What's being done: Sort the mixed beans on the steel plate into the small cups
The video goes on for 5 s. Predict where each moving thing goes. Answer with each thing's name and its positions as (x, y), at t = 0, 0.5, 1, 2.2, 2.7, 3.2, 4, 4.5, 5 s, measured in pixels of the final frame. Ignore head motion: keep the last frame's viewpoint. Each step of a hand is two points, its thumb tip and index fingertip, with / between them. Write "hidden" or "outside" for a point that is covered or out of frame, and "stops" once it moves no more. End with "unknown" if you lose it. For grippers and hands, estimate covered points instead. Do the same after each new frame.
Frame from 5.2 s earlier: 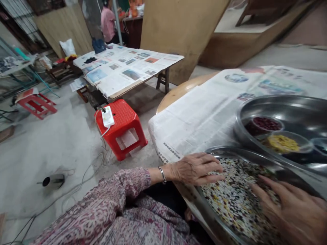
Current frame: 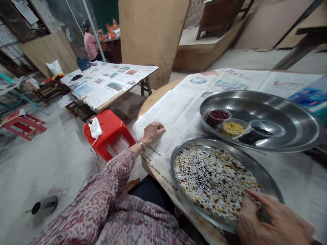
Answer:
left hand: (164, 130)/(163, 128) (169, 131)/(168, 132) (193, 166)/(192, 165) (166, 138)/(167, 137) (184, 138)/(181, 139) (191, 168)/(190, 169) (191, 176)/(189, 172) unknown

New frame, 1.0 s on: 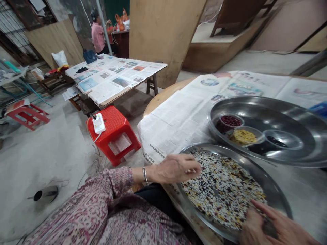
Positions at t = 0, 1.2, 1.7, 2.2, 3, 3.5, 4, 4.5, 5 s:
left hand: (198, 171)/(197, 170) (171, 139)/(172, 139) (190, 141)/(187, 141) (196, 172)/(194, 174) (194, 180)/(193, 176) unknown

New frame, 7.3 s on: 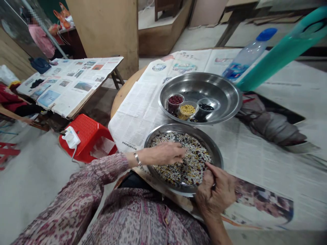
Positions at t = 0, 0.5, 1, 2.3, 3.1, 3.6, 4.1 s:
left hand: (181, 160)/(180, 158) (177, 157)/(178, 150) (183, 162)/(188, 162) (173, 151)/(177, 152) (176, 161)/(182, 160) (167, 164)/(166, 162) (162, 163)/(159, 163)

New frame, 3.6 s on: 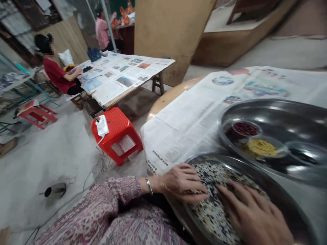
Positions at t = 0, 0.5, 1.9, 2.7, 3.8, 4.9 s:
small yellow bean: hidden hidden (207, 181) (260, 143) hidden hidden
left hand: (208, 199)/(204, 194) (202, 194)/(195, 192) (201, 188)/(193, 189) (200, 189)/(191, 188) (199, 190)/(190, 188) (197, 188)/(188, 186)
right hand: (228, 201)/(217, 187) (220, 202)/(213, 189) (215, 188)/(206, 180) (264, 143)/(259, 144) (271, 155)/(266, 155) (207, 182)/(202, 183)

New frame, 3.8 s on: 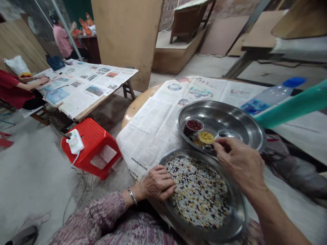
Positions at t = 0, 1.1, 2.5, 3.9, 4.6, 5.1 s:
left hand: (176, 188)/(169, 189) (174, 186)/(168, 186) (173, 183)/(175, 182) (204, 191)/(207, 187) (201, 220)/(205, 220) (182, 177)/(189, 178)
right hand: (212, 146)/(210, 146) (180, 178)/(177, 179) (174, 184)/(168, 180) (217, 206)/(217, 195) (225, 206)/(223, 193) (214, 202)/(213, 193)

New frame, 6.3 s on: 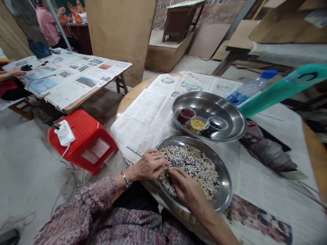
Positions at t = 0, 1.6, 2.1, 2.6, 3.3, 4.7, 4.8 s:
small black bean: (168, 170) hidden (213, 123) hidden hidden hidden hidden
left hand: (162, 165)/(168, 166) (172, 173)/(168, 170) (171, 172)/(167, 170) (171, 171)/(169, 166) (171, 173)/(172, 159) (170, 170)/(171, 162) (170, 170)/(171, 162)

